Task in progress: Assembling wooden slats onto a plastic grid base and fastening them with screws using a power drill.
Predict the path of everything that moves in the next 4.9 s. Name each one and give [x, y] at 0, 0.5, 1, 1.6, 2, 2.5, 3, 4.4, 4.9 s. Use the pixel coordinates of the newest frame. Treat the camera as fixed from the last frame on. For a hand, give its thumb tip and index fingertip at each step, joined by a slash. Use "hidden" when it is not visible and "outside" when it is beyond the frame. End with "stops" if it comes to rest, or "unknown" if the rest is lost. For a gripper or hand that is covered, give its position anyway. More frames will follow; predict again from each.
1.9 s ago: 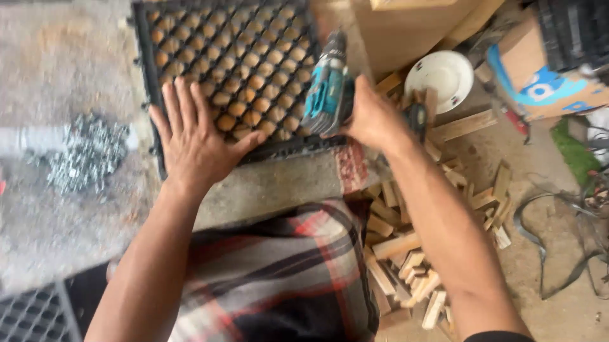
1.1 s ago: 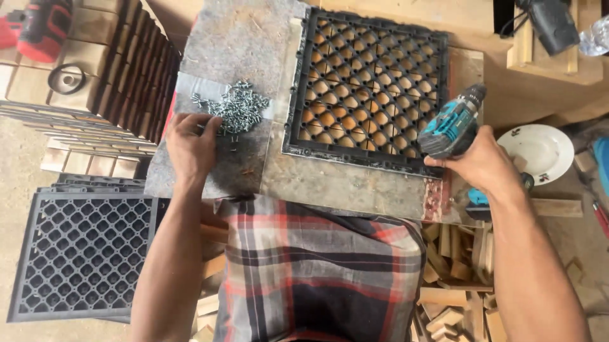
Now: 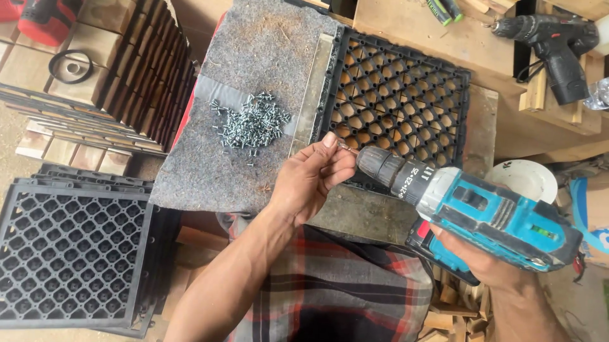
teal cordless drill: [485, 217] [492, 182] [436, 137] [404, 131] [459, 160] [571, 235] [564, 253] [595, 281] outside
small silver screw: [341, 144] [347, 157] [337, 162] hidden hidden hidden hidden hidden hidden
small silver screw: hidden hidden hidden hidden hidden hidden hidden [434, 171] [476, 175]
left hand: [332, 142]/[342, 149] [332, 157]/[324, 114] [333, 188]/[340, 135] [332, 189]/[340, 136] [310, 154]/[303, 118] [253, 133]/[248, 121] [256, 131]/[252, 126] [426, 164]/[434, 168] [444, 179]/[447, 150]
right hand: [437, 228]/[443, 221] [468, 216]/[471, 179] [428, 175]/[426, 136] [413, 167]/[396, 128] [458, 198]/[440, 145] [529, 246]/[547, 216] [524, 263]/[536, 238] [559, 298]/[564, 247] [580, 268]/outside

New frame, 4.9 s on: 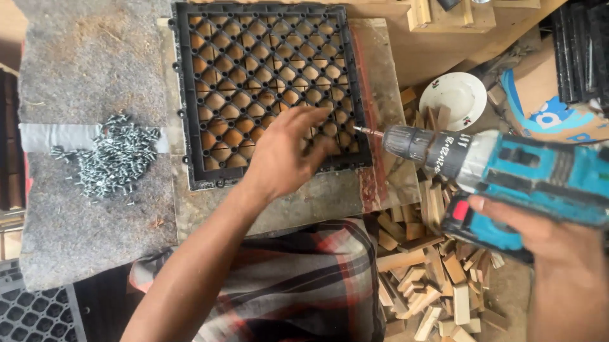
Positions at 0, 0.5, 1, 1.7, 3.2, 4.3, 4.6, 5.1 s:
teal cordless drill: [514, 176] [449, 145] [406, 124] [339, 111] [434, 173] [418, 209] [429, 163] [370, 126]
small silver screw: [359, 128] [317, 155] [287, 157] hidden hidden hidden hidden hidden
small silver screw: hidden hidden hidden hidden hidden [283, 158] [301, 158] [283, 162]
left hand: [328, 144]/[325, 109] [292, 173]/[288, 108] [265, 178]/[278, 112] [265, 179]/[277, 112] [112, 152]/[104, 146] [276, 159]/[288, 163] [264, 154]/[271, 152] [247, 143]/[252, 138]
right hand: [475, 194]/[504, 174] [434, 181]/[431, 147] [399, 168]/[392, 136] [353, 150]/[340, 134] [412, 195]/[414, 180] [409, 231]/[409, 218] [401, 204]/[411, 171] [357, 172]/[360, 133]

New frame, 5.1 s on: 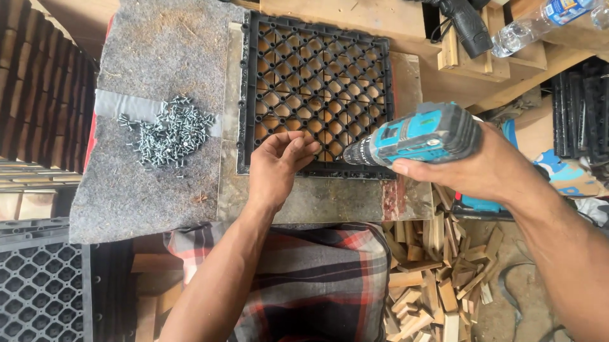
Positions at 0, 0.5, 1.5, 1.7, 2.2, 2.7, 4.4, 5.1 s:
teal cordless drill: [419, 138] [403, 128] [461, 203] [469, 204] [459, 145] [438, 124] [470, 242] [499, 143]
small silver screw: hidden hidden [338, 159] [362, 158] [366, 158] hidden hidden hidden
small silver screw: hidden hidden hidden hidden hidden hidden [378, 158] [399, 148]
left hand: [303, 139]/[303, 137] [315, 142]/[300, 146] [334, 152]/[340, 159] [349, 151]/[346, 183] [353, 173]/[340, 135] [277, 138]/[276, 119] [376, 149]/[380, 155] [384, 144]/[382, 132]
right hand: [405, 173]/[405, 144] [384, 166]/[381, 125] [456, 220]/[452, 208] [449, 230]/[459, 178] [435, 174]/[441, 156] [420, 158]/[412, 133] [486, 234]/[475, 210] [470, 163]/[479, 154]

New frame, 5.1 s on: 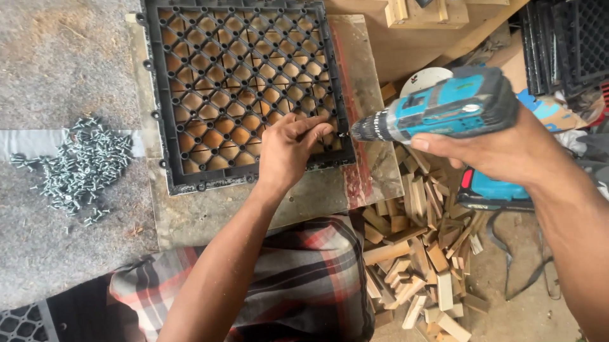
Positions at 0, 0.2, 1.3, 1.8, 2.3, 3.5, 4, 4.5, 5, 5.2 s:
teal cordless drill: [447, 112] [423, 101] [446, 154] [438, 152] [435, 157] outside outside outside [278, 0] [301, 47]
small silver screw: hidden hidden [308, 111] [299, 110] [285, 106] [116, 19] hidden hidden hidden hidden
left hand: [329, 129]/[326, 115] [329, 130]/[324, 116] [291, 106]/[298, 105] [285, 104]/[297, 111] [263, 97]/[293, 104] [146, 46]/[155, 43] [144, 46]/[151, 38] [135, 54]/[138, 48] [81, 148]/[73, 146] [90, 115]/[95, 109]
right hand: [419, 141]/[429, 128] [403, 142]/[399, 111] [414, 188]/[418, 174] [394, 179]/[414, 161] [444, 143]/[441, 153] outside outside outside [249, 36]/[261, 1] [277, 84]/[283, 62]

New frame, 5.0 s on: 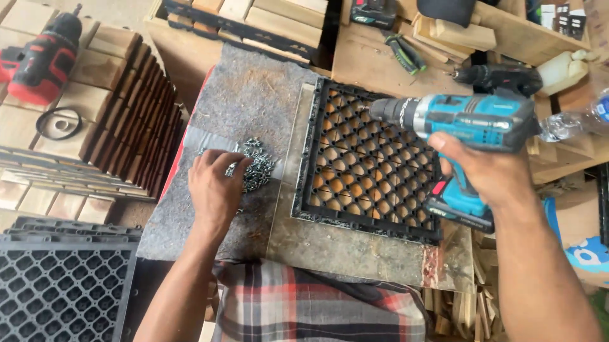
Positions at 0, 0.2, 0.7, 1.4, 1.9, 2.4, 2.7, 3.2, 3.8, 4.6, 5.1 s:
teal cordless drill: [462, 123] [473, 155] [456, 187] [444, 211] [452, 83] [420, 57] [412, 45] [405, 55] [488, 141] [465, 190] [469, 83]
small silver screw: hidden hidden [343, 138] [350, 146] [368, 102] hidden hidden hidden hidden hidden hidden
small silver screw: hidden hidden hidden hidden hidden hidden hidden hidden hidden [365, 140] [386, 98]
left hand: [250, 161]/[244, 158] [280, 145]/[277, 140] [335, 125]/[340, 140] [343, 137]/[346, 145] [381, 157]/[355, 118] [379, 156]/[355, 120] [378, 154]/[354, 120] [375, 151]/[353, 120] [256, 155]/[252, 153] [359, 132]/[366, 140] [388, 159]/[371, 128]
right hand: [432, 136]/[446, 119] [446, 171]/[453, 160] [422, 196]/[429, 207] [435, 230]/[445, 177] [433, 119]/[434, 96] [412, 95]/[410, 87] [406, 78]/[409, 76] [404, 90]/[411, 85] [451, 165]/[466, 134] [444, 208]/[459, 166] [452, 120]/[453, 94]

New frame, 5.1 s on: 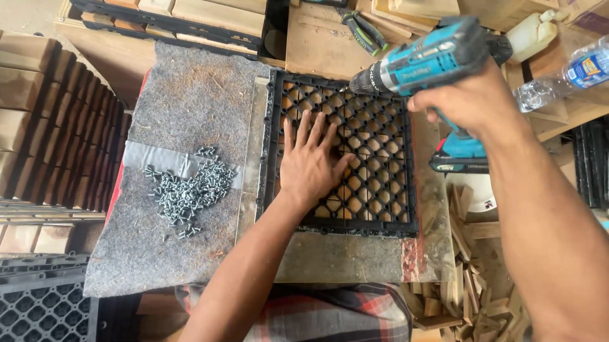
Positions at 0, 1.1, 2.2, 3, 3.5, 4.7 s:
teal cordless drill: [428, 65] [375, 48] [477, 197] [472, 173] [437, 55] [467, 104]
small silver screw: hidden hidden hidden [361, 138] [360, 90] hidden
left hand: [354, 155]/[334, 121] [352, 155]/[334, 124] [273, 166]/[269, 154] [352, 135]/[357, 150] [373, 159]/[350, 123] [209, 165]/[202, 166]
right hand: [414, 108]/[414, 78] [386, 74]/[408, 74] [436, 213]/[447, 178] [445, 195]/[459, 160] [426, 97]/[426, 89] [442, 138]/[454, 97]

